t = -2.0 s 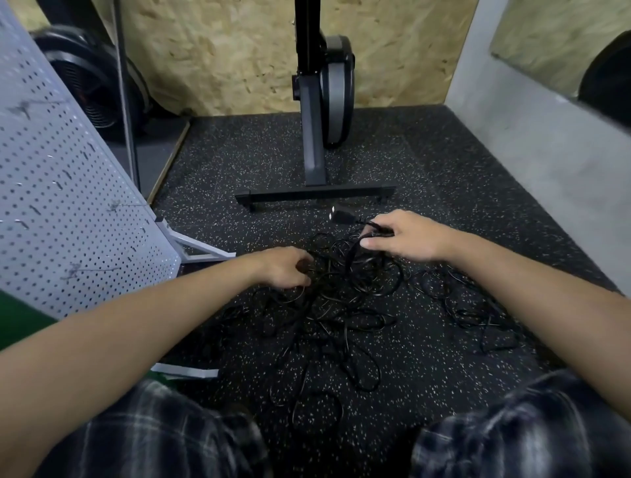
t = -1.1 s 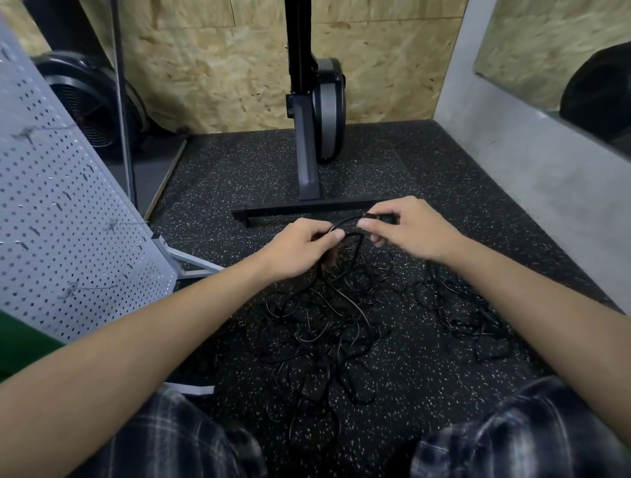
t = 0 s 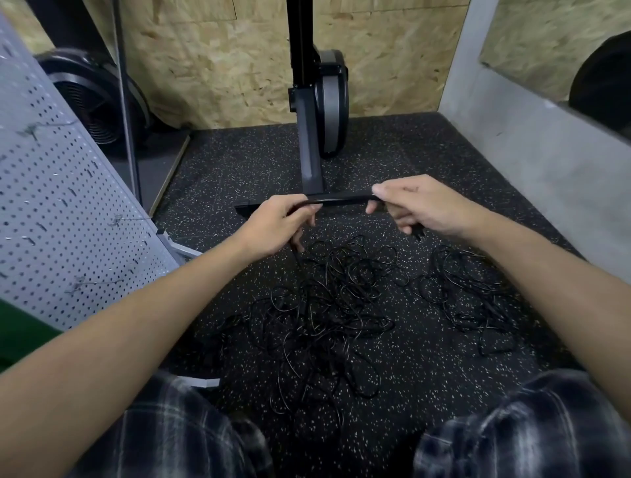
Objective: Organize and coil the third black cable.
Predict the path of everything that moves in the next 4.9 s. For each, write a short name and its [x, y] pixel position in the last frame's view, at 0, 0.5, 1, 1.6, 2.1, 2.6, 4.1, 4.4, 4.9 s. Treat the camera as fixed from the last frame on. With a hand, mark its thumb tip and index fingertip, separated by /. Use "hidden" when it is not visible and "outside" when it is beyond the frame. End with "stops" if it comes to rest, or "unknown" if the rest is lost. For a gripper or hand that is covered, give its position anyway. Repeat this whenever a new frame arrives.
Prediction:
black power cable: [330, 201] [331, 195] [331, 199] [371, 211] [373, 245] [388, 257] [394, 201] [386, 205] [399, 219]
left hand: [317, 208]/[308, 226] [311, 200]/[311, 218] [312, 218]/[317, 237] [364, 220]/[357, 235] [342, 252]/[331, 267] [345, 254]/[336, 264] [341, 218]/[331, 243] [375, 237]/[370, 262] [343, 276]/[337, 289]
right hand: [377, 189]/[370, 216] [371, 213]/[357, 221] [403, 166]/[385, 182] [352, 194]/[339, 214] [386, 177]/[370, 194] [377, 203]/[384, 201] [367, 194]/[357, 219] [345, 212]/[350, 225] [380, 174]/[390, 199]

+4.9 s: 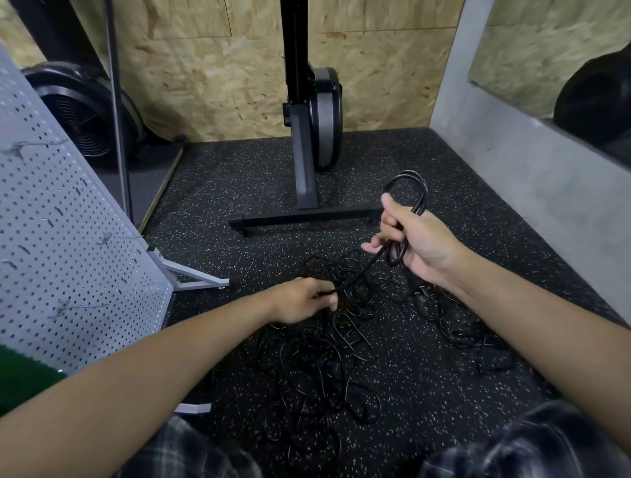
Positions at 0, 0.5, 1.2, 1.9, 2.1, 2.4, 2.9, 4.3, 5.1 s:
black power cable: [398, 241] [425, 232] [371, 259] [384, 237] [394, 230] [394, 228] [388, 225] [368, 258] [393, 248]
left hand: [341, 299]/[335, 312] [336, 300]/[328, 315] [362, 239]/[336, 229] [324, 248]/[316, 277] [312, 256]/[311, 280] [356, 247]/[349, 274] [372, 249]/[371, 282] [360, 270]/[333, 256] [330, 257]/[302, 277]
right hand: [379, 197]/[390, 223] [409, 180]/[404, 204] [338, 289]/[344, 277] [363, 233]/[379, 259] [373, 214]/[379, 241] [353, 226]/[370, 242] [351, 228]/[356, 243] [346, 298]/[352, 282] [372, 262]/[389, 277]

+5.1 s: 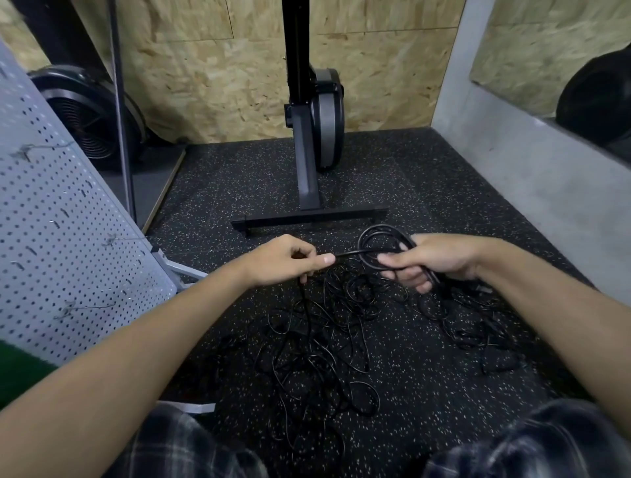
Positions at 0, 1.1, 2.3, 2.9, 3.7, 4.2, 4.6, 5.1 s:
black power cable: [396, 248] [387, 233] [389, 243] [376, 272] [418, 225] [392, 233] [418, 219] [391, 242]
left hand: [334, 257]/[305, 277] [362, 265]/[367, 285] [359, 273]/[351, 268] [379, 263]/[346, 258] [328, 242]/[322, 262] [373, 258]/[371, 289] [354, 284]/[339, 302] [368, 270]/[354, 267]
right hand: [376, 262]/[392, 277] [354, 230]/[356, 243] [358, 262]/[371, 268] [356, 290]/[356, 300] [389, 217]/[391, 233] [358, 221]/[350, 231] [387, 192]/[394, 209] [351, 256]/[356, 248]

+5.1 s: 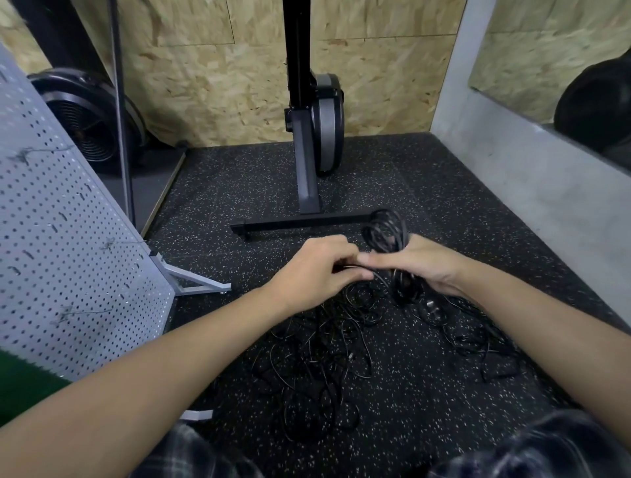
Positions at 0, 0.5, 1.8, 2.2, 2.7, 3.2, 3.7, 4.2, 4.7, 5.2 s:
black power cable: [392, 248] [386, 275] [405, 231] [397, 232] [430, 216] [433, 220] [377, 270] [394, 254] [397, 241] [389, 239]
left hand: [369, 276]/[355, 274] [371, 275]/[352, 266] [349, 245]/[348, 270] [373, 265]/[367, 288] [348, 309]/[343, 323] [329, 276]/[318, 288] [363, 260]/[343, 251] [334, 252]/[310, 262] [336, 234]/[322, 263] [369, 264]/[362, 291]
right hand: [352, 263]/[356, 254] [380, 315]/[364, 299] [374, 220]/[370, 233] [364, 228]/[360, 229] [394, 200]/[406, 205] [391, 214]/[406, 220] [338, 297]/[342, 275] [381, 279]/[360, 274] [377, 257]/[361, 245] [365, 248]/[352, 236]

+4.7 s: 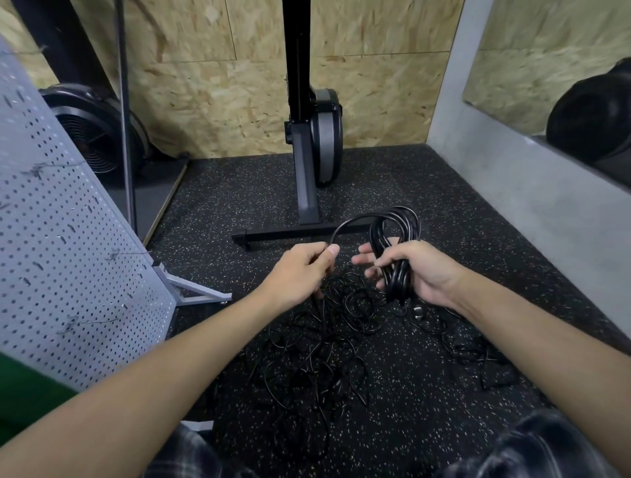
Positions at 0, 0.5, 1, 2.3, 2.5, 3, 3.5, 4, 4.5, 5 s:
black power cable: [394, 251] [387, 250] [399, 243] [382, 261] [390, 259] [406, 243] [395, 241] [384, 233] [392, 220] [380, 250]
left hand: [337, 245]/[323, 273] [368, 274]/[362, 300] [371, 291]/[367, 315] [373, 261]/[353, 254] [356, 257]/[348, 243] [343, 266]/[337, 272] [343, 246]/[352, 225] [360, 268]/[374, 243] [366, 300]/[372, 302] [343, 278]/[337, 283]
right hand: [376, 267]/[360, 256] [364, 258]/[351, 247] [371, 247]/[363, 237] [359, 294]/[356, 282] [372, 279]/[359, 272] [384, 259]/[374, 248] [357, 249]/[367, 246] [353, 239]/[365, 238] [366, 229]/[382, 222] [360, 282]/[389, 239]

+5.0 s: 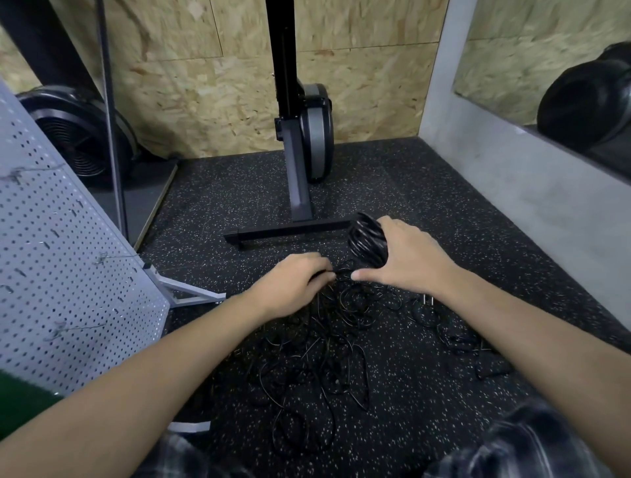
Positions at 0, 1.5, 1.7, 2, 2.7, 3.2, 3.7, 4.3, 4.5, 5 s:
black power cable: [369, 244] [338, 256] [341, 247] [357, 230] [368, 241] [357, 264] [372, 263] [369, 269] [377, 253] [380, 242]
left hand: [333, 274]/[327, 279] [332, 267]/[347, 265] [338, 270]/[354, 274] [352, 282]/[360, 300] [328, 284]/[326, 286] [348, 275]/[344, 280] [333, 272]/[315, 282] [328, 264]/[318, 279] [321, 272]/[317, 290] [360, 289]/[349, 316]
right hand: [349, 278]/[378, 233] [338, 278]/[331, 228] [336, 269]/[338, 218] [345, 252]/[357, 202] [357, 270]/[371, 225] [341, 300]/[355, 258] [362, 294]/[359, 280] [359, 290]/[341, 284] [363, 273]/[339, 259] [373, 260]/[349, 238]

